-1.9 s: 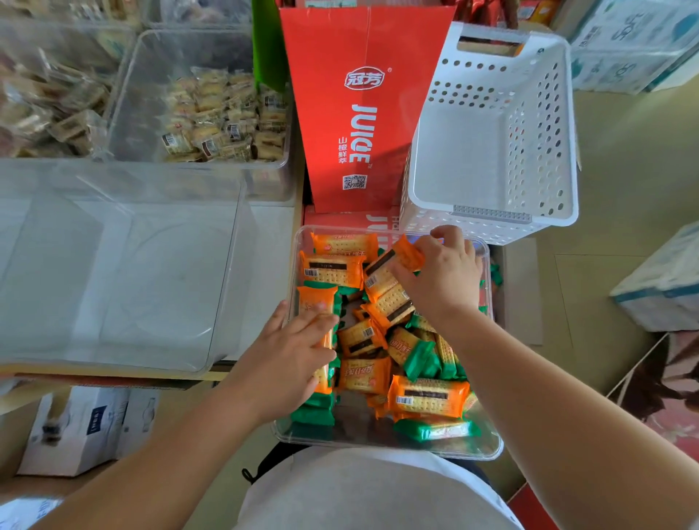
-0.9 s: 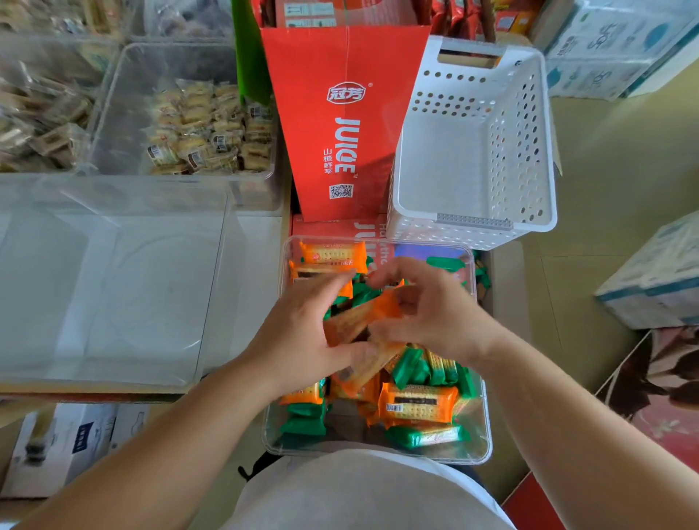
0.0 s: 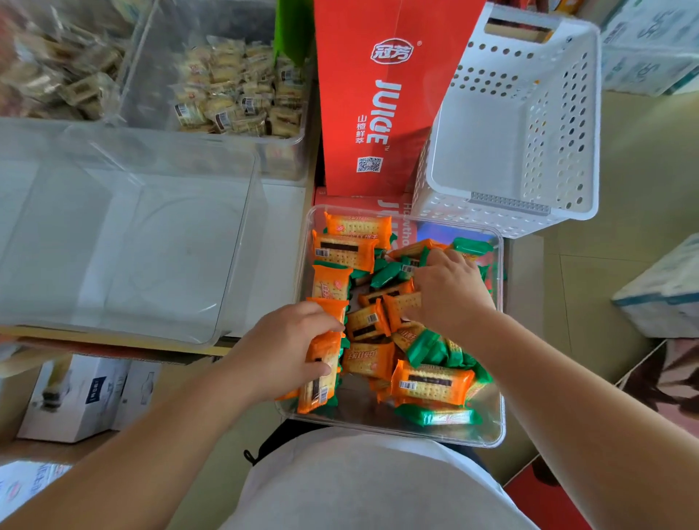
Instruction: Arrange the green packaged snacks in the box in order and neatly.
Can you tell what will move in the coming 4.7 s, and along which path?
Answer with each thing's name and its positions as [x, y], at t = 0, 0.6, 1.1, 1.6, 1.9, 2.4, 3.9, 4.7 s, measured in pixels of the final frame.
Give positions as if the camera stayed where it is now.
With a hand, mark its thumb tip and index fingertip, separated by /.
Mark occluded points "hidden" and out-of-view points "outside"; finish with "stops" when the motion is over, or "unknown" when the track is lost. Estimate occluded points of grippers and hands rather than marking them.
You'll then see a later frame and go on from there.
orange cracker packet: hidden hidden hidden [333, 241] [294, 251] [286, 256] [334, 230] [316, 234]
orange cracker packet: hidden hidden [374, 316] [383, 263] [331, 301] [311, 311] [342, 288] [322, 292]
green cracker packet: hidden [441, 270] [441, 270] [441, 270] [441, 270] [441, 270] [436, 270] [408, 279]
left hand: [334, 365]/[346, 321] [333, 359]/[346, 312] [322, 374]/[340, 315] [365, 270]/[360, 268] [330, 264]/[325, 254] [312, 271]/[290, 246] [354, 251]/[346, 222] [337, 254]/[279, 205]
right hand: [398, 307]/[415, 287] [358, 330]/[369, 300] [384, 328]/[401, 303] [371, 280]/[386, 252] [375, 277]/[367, 293] [362, 337]/[375, 323] [436, 293]/[454, 292] [400, 296]/[424, 257]

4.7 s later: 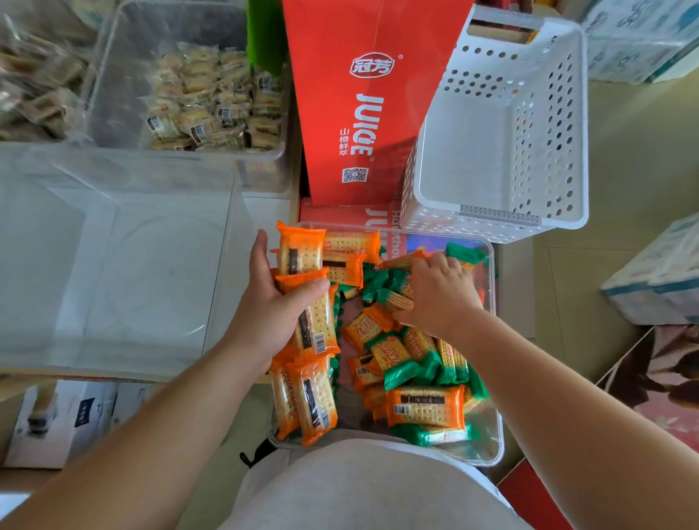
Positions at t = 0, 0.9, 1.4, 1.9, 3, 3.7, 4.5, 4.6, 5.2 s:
orange cracker packet: [301, 257] [291, 257] [289, 257] [288, 257] [287, 257] [286, 258] [287, 258] [288, 258] [282, 255]
orange cracker packet: [311, 317] [300, 318] [299, 317] stops
green cracker packet: [400, 293] [373, 310] [387, 318] [388, 293] [363, 316] [351, 309] [355, 320] [357, 318] [355, 311]
left hand: [324, 278]/[262, 227] [315, 281]/[291, 239] [314, 281]/[291, 241] [310, 283]/[288, 241] [311, 282]/[289, 243] [308, 283]/[288, 244] [312, 283]/[290, 245] [307, 285]/[290, 247] [301, 283]/[285, 248]
right hand: [393, 312]/[415, 269] [357, 343]/[365, 271] [378, 321]/[373, 304] [384, 313]/[382, 279] [360, 333]/[360, 296] [355, 315]/[366, 280] [352, 364]/[344, 328] [356, 374]/[343, 333] [359, 357]/[346, 323]

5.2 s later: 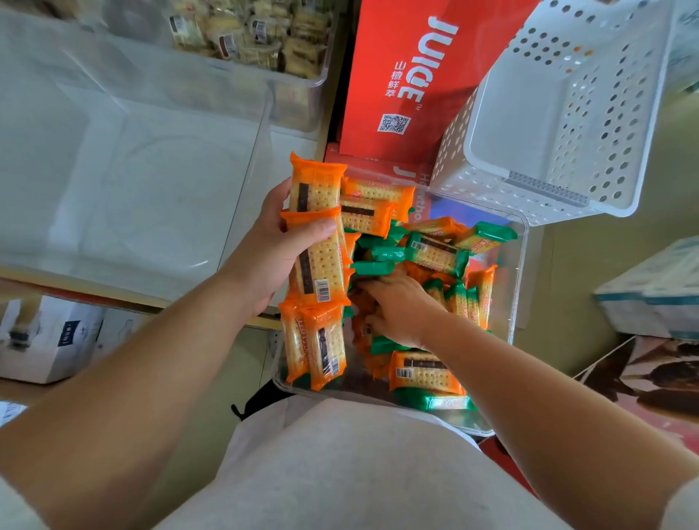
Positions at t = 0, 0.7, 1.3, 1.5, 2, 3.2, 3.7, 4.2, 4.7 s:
green cracker packet: [374, 269] [369, 271] [374, 285] [374, 285] [374, 287] [377, 279] hidden hidden hidden
green cracker packet: [437, 255] [437, 255] [437, 255] [437, 255] [437, 255] hidden [386, 285] [370, 286] [374, 285]
right hand: [368, 316]/[358, 281] [378, 310]/[350, 290] [420, 301]/[389, 292] [394, 302]/[389, 272] [370, 288]/[386, 276] [436, 252]/[432, 243] [389, 295]/[390, 280] [372, 292]/[383, 286] [371, 313]/[369, 310]

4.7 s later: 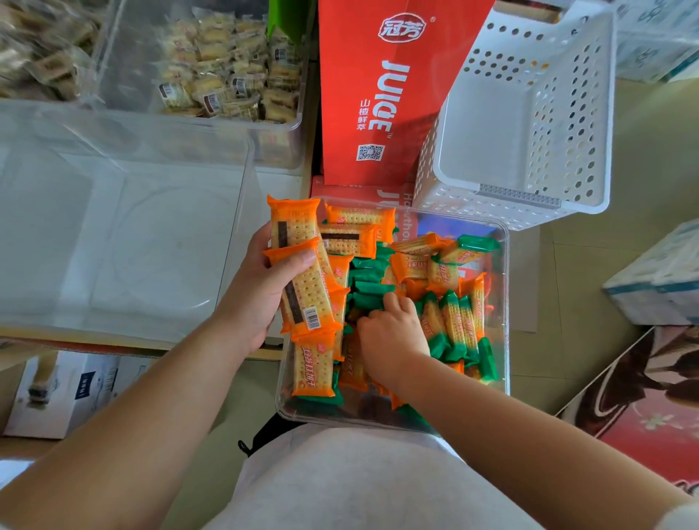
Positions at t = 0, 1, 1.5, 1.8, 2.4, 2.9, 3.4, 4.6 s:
green cracker packet: [434, 325] [434, 325] [429, 329] [429, 311] [366, 315] [381, 315] [361, 328] [361, 339]
right hand: [369, 333]/[368, 331] [435, 276]/[441, 255] [412, 330]/[437, 298] [424, 320]/[444, 300] [365, 331]/[367, 307] [376, 321]/[404, 310] [362, 343]/[369, 306] [369, 342]/[382, 329]

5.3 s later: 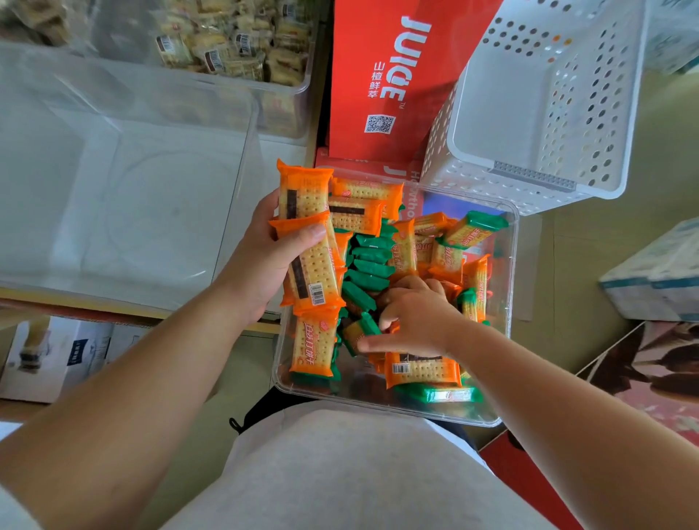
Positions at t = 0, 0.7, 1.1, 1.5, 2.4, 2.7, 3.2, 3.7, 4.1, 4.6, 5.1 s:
orange cracker packet: [304, 197] [308, 199] [305, 198] [307, 198] [305, 200] [307, 199] [307, 199] [306, 198] [307, 199] [319, 203] [341, 201]
orange cracker packet: [309, 264] [312, 267] [310, 267] [313, 268] [310, 268] [312, 267] [313, 267] [311, 266] [312, 267] [321, 271] [332, 271]
orange cracker packet: [423, 368] [423, 368] [423, 368] [423, 368] [423, 368] [423, 368] [423, 368] [423, 368] [423, 368] [403, 344] [406, 337]
green cracker packet: [362, 330] [359, 313] [360, 318] [360, 318] hidden hidden hidden hidden hidden hidden hidden
green cracker packet: [469, 307] [469, 307] [461, 312] [454, 316] [357, 325] [351, 324] [358, 326] [358, 326] hidden hidden hidden
green cracker packet: hidden hidden [412, 316] [412, 316] hidden hidden [404, 318] [441, 282] [362, 330] [362, 338] [362, 338]
left hand: [323, 230]/[308, 197] [326, 234]/[311, 199] [325, 231]/[310, 198] [329, 232]/[312, 196] [325, 233]/[309, 198] [327, 233]/[311, 197] [329, 231]/[313, 199] [328, 229]/[313, 197] [334, 229]/[313, 197] [341, 236]/[318, 191] [357, 239]/[319, 180]
right hand: [359, 337]/[384, 339] [369, 324]/[391, 312] [430, 311]/[447, 308] [444, 323]/[458, 298] [362, 333]/[363, 316] [374, 340]/[371, 327] [422, 282]/[424, 290] [445, 270]/[449, 238] [364, 326]/[365, 310] [404, 288]/[416, 282] [385, 265]/[406, 232]

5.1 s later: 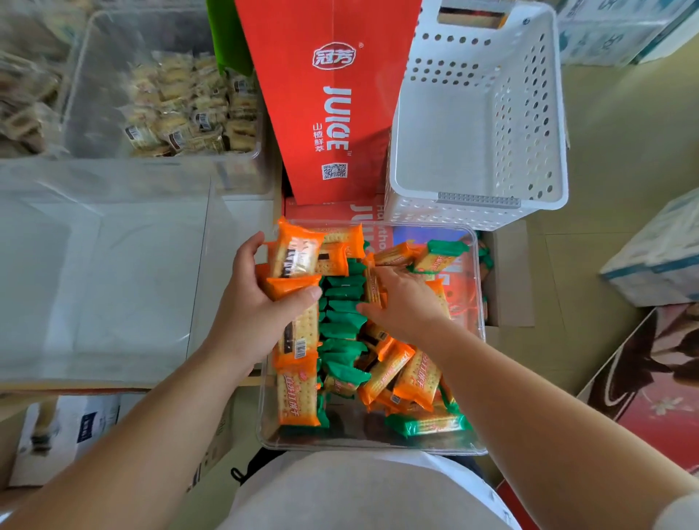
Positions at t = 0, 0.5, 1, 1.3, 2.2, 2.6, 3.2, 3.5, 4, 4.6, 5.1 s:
green cracker packet: [427, 423] [427, 423] [418, 409] [414, 401] [335, 386] [339, 385] [343, 405] [347, 391] hidden hidden hidden
green cracker packet: [456, 377] [456, 377] [456, 377] [456, 377] [456, 377] [456, 377] [453, 399] [447, 388] [367, 417] [323, 432] [347, 414]
left hand: [316, 287]/[274, 237] [333, 300]/[357, 231] [326, 314]/[350, 239] [312, 328]/[321, 309] [305, 388]/[308, 382] [319, 402]/[317, 376] [341, 431]/[335, 368] [329, 407]/[329, 376] [321, 413]/[310, 384] [313, 399]/[310, 367] [345, 411]/[355, 372]
right hand: [358, 302]/[375, 266] [398, 293]/[400, 279] [390, 422]/[380, 427] [408, 413]/[402, 404] [329, 397]/[343, 377] [346, 403]/[357, 388] [430, 374]/[450, 343] [443, 395]/[450, 371] [370, 416]/[364, 392] [343, 424]/[338, 413] [382, 369]/[391, 383]

